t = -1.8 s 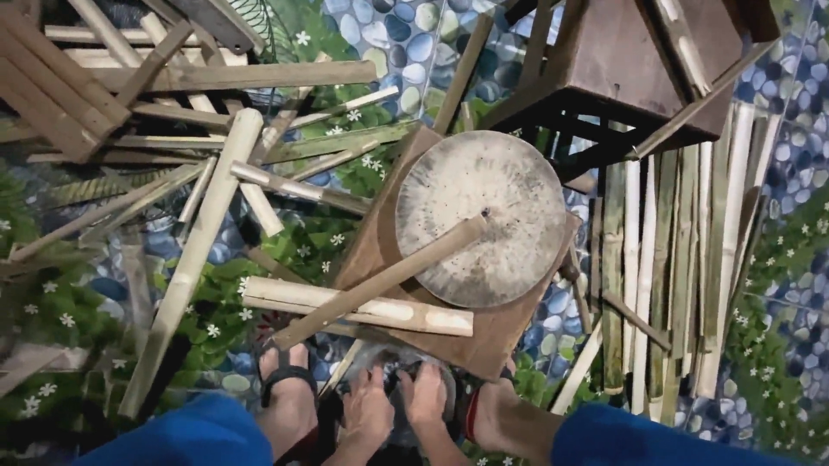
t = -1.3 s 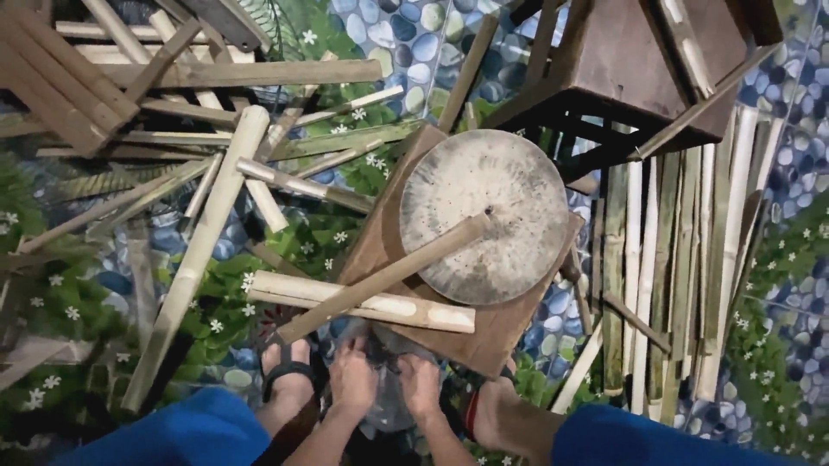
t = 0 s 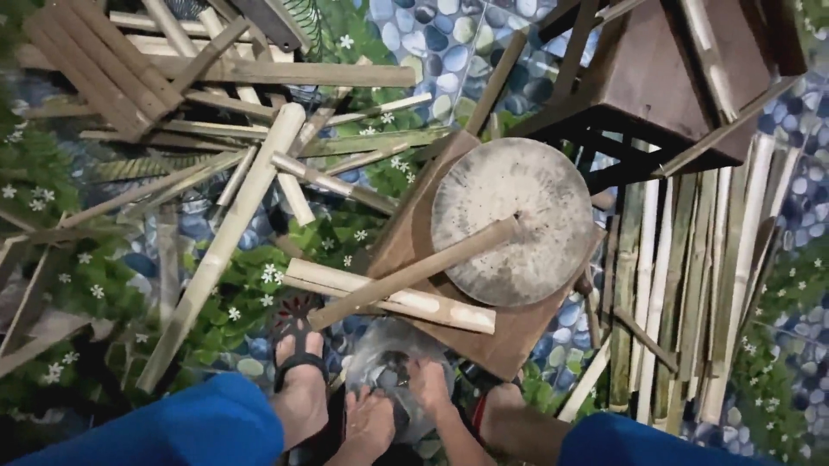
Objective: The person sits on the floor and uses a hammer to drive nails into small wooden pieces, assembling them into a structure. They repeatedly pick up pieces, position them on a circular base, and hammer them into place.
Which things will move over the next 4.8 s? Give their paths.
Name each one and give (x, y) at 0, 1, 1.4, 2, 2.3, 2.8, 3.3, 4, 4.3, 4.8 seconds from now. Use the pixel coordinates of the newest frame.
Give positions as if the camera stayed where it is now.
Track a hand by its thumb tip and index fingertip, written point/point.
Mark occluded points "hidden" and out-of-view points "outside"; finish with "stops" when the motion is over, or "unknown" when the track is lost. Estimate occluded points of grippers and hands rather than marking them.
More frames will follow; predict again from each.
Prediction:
left hand: (386, 415)/(390, 419) (364, 408)/(361, 406) (389, 439)/(386, 449) (373, 383)/(377, 350) (368, 360)/(370, 334) (368, 356)/(370, 333) (369, 358)/(373, 357) (379, 341)/(383, 329) (373, 340)/(376, 339) (386, 357)/(393, 363)
right hand: (414, 365)/(411, 380) (412, 391)/(407, 378) (410, 375)/(409, 382) (407, 369)/(412, 366) (404, 357)/(411, 355) (391, 347)/(394, 329) (400, 355)/(397, 363) (397, 348)/(400, 338) (399, 348)/(397, 350) (409, 354)/(406, 351)

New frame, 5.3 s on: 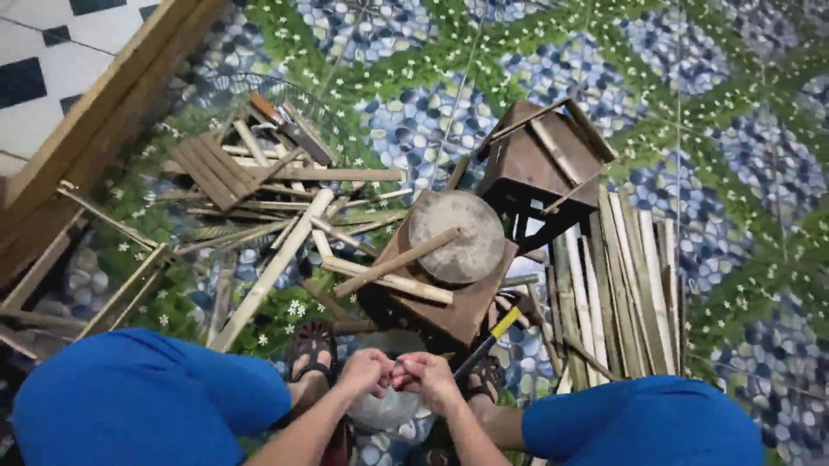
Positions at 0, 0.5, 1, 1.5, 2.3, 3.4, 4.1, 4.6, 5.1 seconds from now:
clear plastic bag of nails: (387, 386) (387, 386) (386, 378) (385, 388) (386, 381) (394, 377) (394, 383) (390, 361) (389, 372)
left hand: (387, 365)/(391, 372) (370, 372)/(379, 378) (373, 374)/(378, 373) (376, 412)/(377, 424) (366, 369)/(368, 336) (375, 363)/(376, 354) (374, 369)/(377, 363) (396, 361)/(400, 365) (391, 364)/(390, 364)
right hand: (404, 361)/(397, 362) (424, 367)/(420, 372) (408, 371)/(403, 377) (396, 391)/(393, 390) (399, 370)/(394, 371) (414, 374)/(408, 383) (415, 377)/(406, 389) (403, 361)/(398, 369) (410, 369)/(409, 380)

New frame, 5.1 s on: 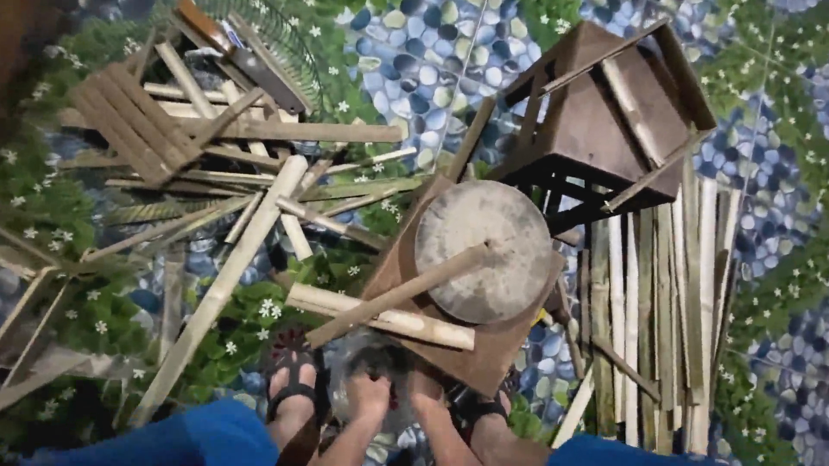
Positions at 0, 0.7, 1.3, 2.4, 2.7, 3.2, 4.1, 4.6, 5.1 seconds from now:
small metal nail: hidden hidden hidden hidden hidden hidden (540, 278) (526, 277) (516, 278)
left hand: (385, 378)/(385, 376) (377, 382)/(381, 380) (373, 376)/(378, 378) (365, 344)/(365, 343) (373, 366)/(368, 358) outside (476, 274)/(466, 273) (450, 270)/(454, 259) (478, 263)/(468, 269)
right hand: (408, 373)/(406, 383) (412, 375)/(410, 381) (393, 383)/(392, 396) (398, 366)/(399, 366) (405, 364)/(410, 353) (448, 351)/(438, 348) (547, 285)/(549, 292) (541, 278)/(536, 279) (526, 274)/(522, 279)

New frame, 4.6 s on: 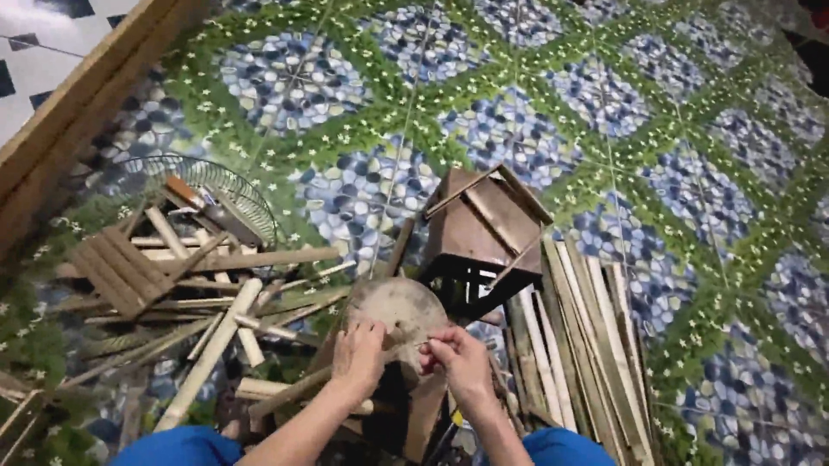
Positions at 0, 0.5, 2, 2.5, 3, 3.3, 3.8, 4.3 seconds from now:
brown bamboo slat: (330, 374) (321, 373) (304, 341) (305, 326) (322, 363) (323, 366) (330, 352) (331, 350)
small metal nail: (421, 342) (420, 346) hidden hidden hidden (416, 394) (428, 377) (411, 343)
left hand: (376, 351)/(379, 342) (387, 337)/(384, 345) (360, 310)/(357, 317) (345, 309)/(355, 317) (395, 334)/(403, 338) (396, 323)/(397, 341) (384, 347)/(399, 341) (389, 345)/(402, 339)

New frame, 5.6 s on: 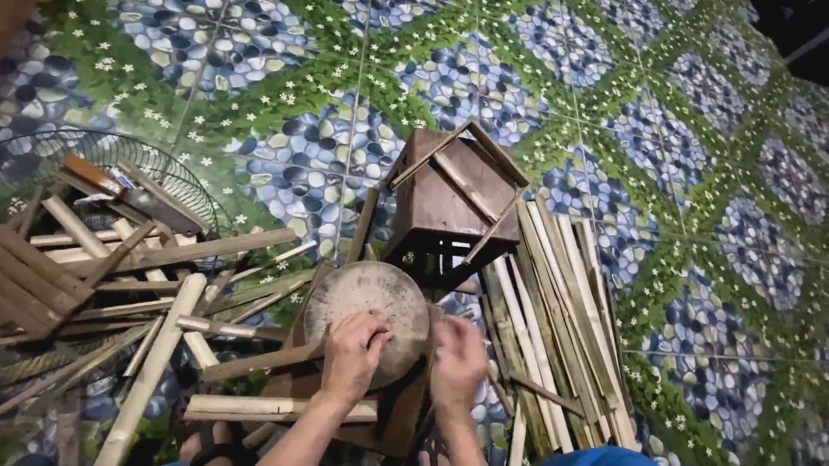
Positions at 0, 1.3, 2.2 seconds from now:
hammer with yellow and black handle: hidden (465, 380) (438, 376)
right hand: (442, 329)/(442, 320) (452, 396)/(462, 385) (429, 399)/(443, 398)

